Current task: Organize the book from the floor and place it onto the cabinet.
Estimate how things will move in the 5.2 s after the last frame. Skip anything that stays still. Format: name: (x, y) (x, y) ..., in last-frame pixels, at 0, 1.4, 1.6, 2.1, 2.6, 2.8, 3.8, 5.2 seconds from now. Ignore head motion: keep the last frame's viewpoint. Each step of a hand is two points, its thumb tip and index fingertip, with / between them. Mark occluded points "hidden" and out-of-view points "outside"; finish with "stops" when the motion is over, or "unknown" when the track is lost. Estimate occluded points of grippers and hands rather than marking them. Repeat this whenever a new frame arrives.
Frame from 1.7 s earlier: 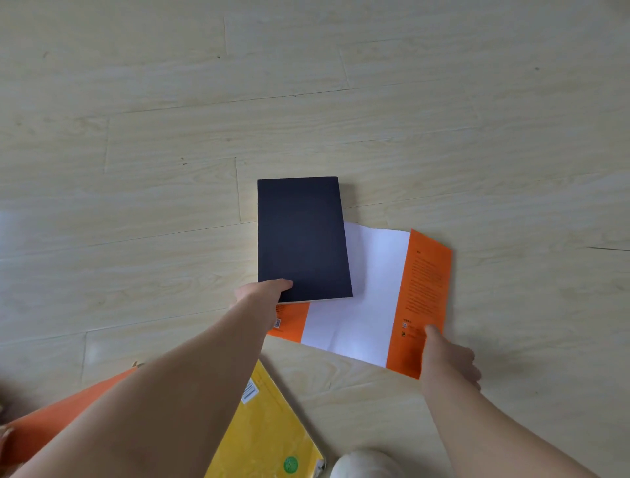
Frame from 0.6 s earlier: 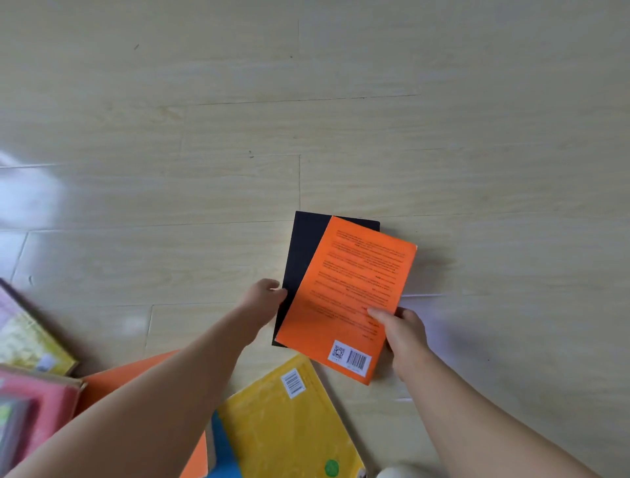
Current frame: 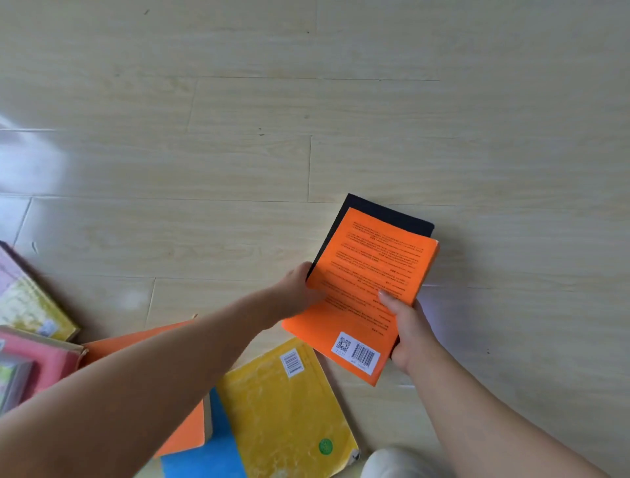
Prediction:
black book: (379, 214) (433, 235) (448, 234) (442, 212) (275, 222) (263, 231) (261, 232) (286, 244)
orange book jacket with printed text: (362, 293) (397, 294) (410, 293) (415, 280) (291, 308) (281, 316) (282, 314) (309, 279)
yellow and blue book: (261, 424) (262, 360) (266, 304) (275, 301) (228, 301) (225, 279) (232, 311) (254, 417)
plain orange book: (138, 350) (138, 350) (138, 350) (138, 350) (138, 350) (138, 350) (136, 388) (256, 326)
left hand: (324, 287)/(322, 264) (259, 276)/(254, 264) (233, 235)/(224, 229) (234, 296)/(227, 280) (216, 264)/(256, 288) (261, 303)/(236, 303) (167, 353)/(164, 318) (235, 310)/(224, 307)
right hand: (376, 289)/(375, 283) (406, 301)/(411, 305) (421, 297)/(426, 299) (433, 280)/(431, 273) (315, 303)/(319, 290) (302, 311)/(314, 302) (296, 303)/(329, 288) (293, 307)/(302, 309)

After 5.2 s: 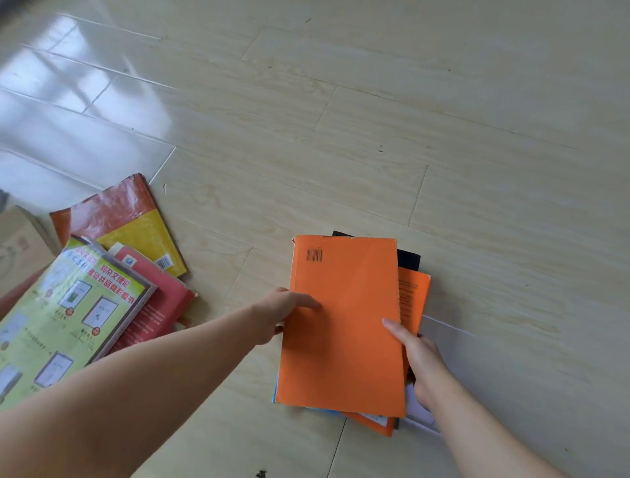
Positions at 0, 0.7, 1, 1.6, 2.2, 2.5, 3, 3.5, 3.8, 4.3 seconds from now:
black book: (407, 260) (290, 95) hidden hidden hidden hidden hidden hidden hidden hidden
orange book jacket with printed text: (412, 301) (346, 196) hidden hidden hidden hidden hidden hidden hidden hidden
yellow and blue book: (315, 410) outside hidden hidden hidden hidden hidden hidden hidden hidden
plain orange book: (343, 325) outside hidden hidden hidden hidden hidden hidden hidden hidden

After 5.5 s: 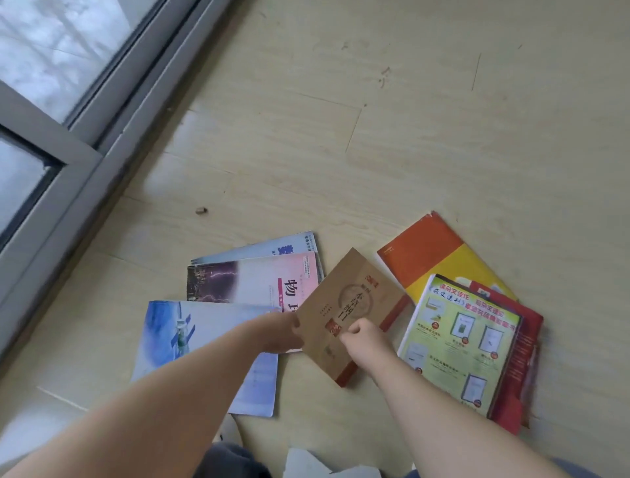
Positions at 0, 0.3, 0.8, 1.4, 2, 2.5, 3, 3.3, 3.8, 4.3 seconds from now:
blue physics textbook with satellite picture: (202, 350) (202, 350) (208, 350) (214, 319) (167, 297) (167, 297) (167, 297) (185, 283) (199, 288) (185, 287)
pink physics textbook: (258, 286) (258, 286) (258, 286) (258, 286) (258, 286) (258, 286) (293, 282) (296, 344) stops
light blue math textbook: (271, 247) (271, 247) (271, 247) (271, 247) (271, 247) (271, 247) (271, 247) (261, 247) (263, 244) (224, 252)
thick tan book with red spine: (352, 313) (352, 313) (346, 313) (347, 295) (318, 271) (240, 298) (217, 309) (243, 301) (262, 294) (248, 292)
left hand: (301, 331)/(299, 318) (260, 322)/(268, 302) (260, 321)/(256, 308) (263, 293)/(269, 272) (284, 269)/(285, 272) (201, 295)/(195, 292) (183, 313)/(170, 311) (205, 315)/(180, 302) (222, 301)/(206, 309) (202, 297)/(189, 308)
right hand: (346, 332)/(346, 334) (323, 334)/(325, 331) (339, 329)/(376, 341) (345, 300)/(350, 315) (319, 280)/(317, 277) (299, 301)/(303, 308) (259, 310)/(270, 306) (280, 295)/(308, 292) (285, 285)/(309, 290) (287, 271)/(305, 285)

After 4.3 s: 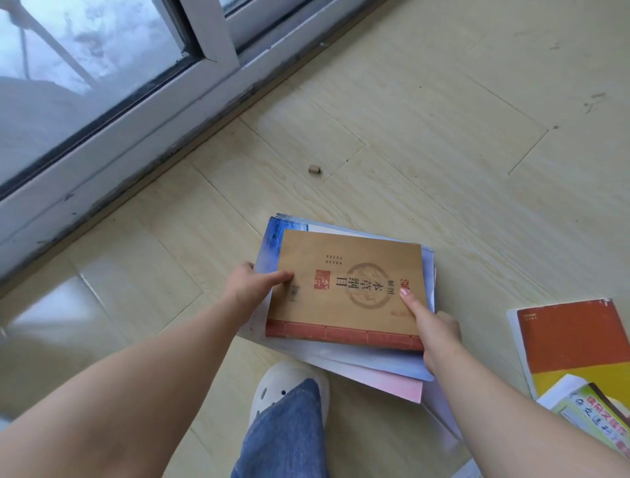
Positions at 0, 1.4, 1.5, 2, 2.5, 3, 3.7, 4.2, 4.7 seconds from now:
green magazine: (589, 412) (589, 412) (589, 412) (589, 412) (589, 412) (589, 412) (589, 412) (589, 412) (574, 471)

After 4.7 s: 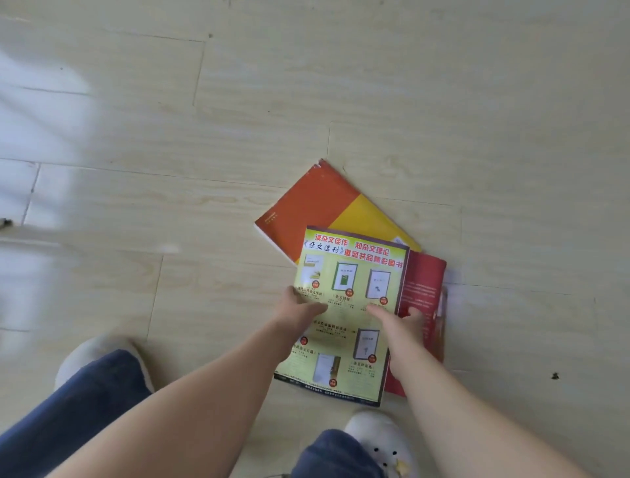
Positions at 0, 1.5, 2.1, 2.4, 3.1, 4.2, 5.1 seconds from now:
green magazine: (343, 315) (335, 308) (294, 279) (307, 284) (293, 287) (244, 352) (113, 131)
red book: (421, 296) (403, 274) (352, 244) (355, 236) hidden (327, 232) (251, 181)
orange-brown math textbook with green corner: (436, 340) (436, 340) (379, 360) (417, 354) (347, 253) (279, 275) (116, 239)
left hand: (324, 306)/(309, 297) (314, 304)/(312, 301) (272, 271)/(271, 274) (286, 277)/(281, 280) (276, 263)/(297, 283) (255, 272)/(260, 282) (163, 222)/(171, 238)
right hand: (364, 306)/(401, 306) (390, 303)/(400, 300) (389, 323)/(406, 312) (428, 307)/(440, 312) (322, 307)/(331, 311) (358, 252)/(379, 252) (236, 239)/(244, 252)

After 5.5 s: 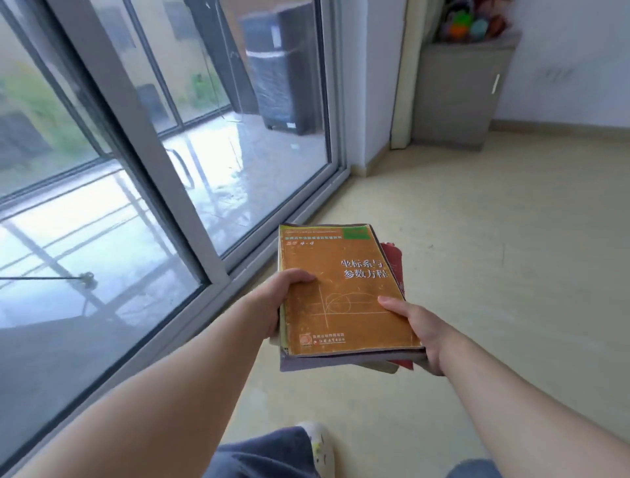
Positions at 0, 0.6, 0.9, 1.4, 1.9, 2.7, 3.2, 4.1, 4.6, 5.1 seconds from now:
green magazine: (325, 363) outside hidden hidden hidden hidden hidden hidden hidden hidden
red book: (393, 266) outside hidden hidden hidden hidden hidden hidden hidden hidden
left hand: (317, 276)/(316, 291) outside unknown
right hand: (376, 298)/(373, 311) outside unknown

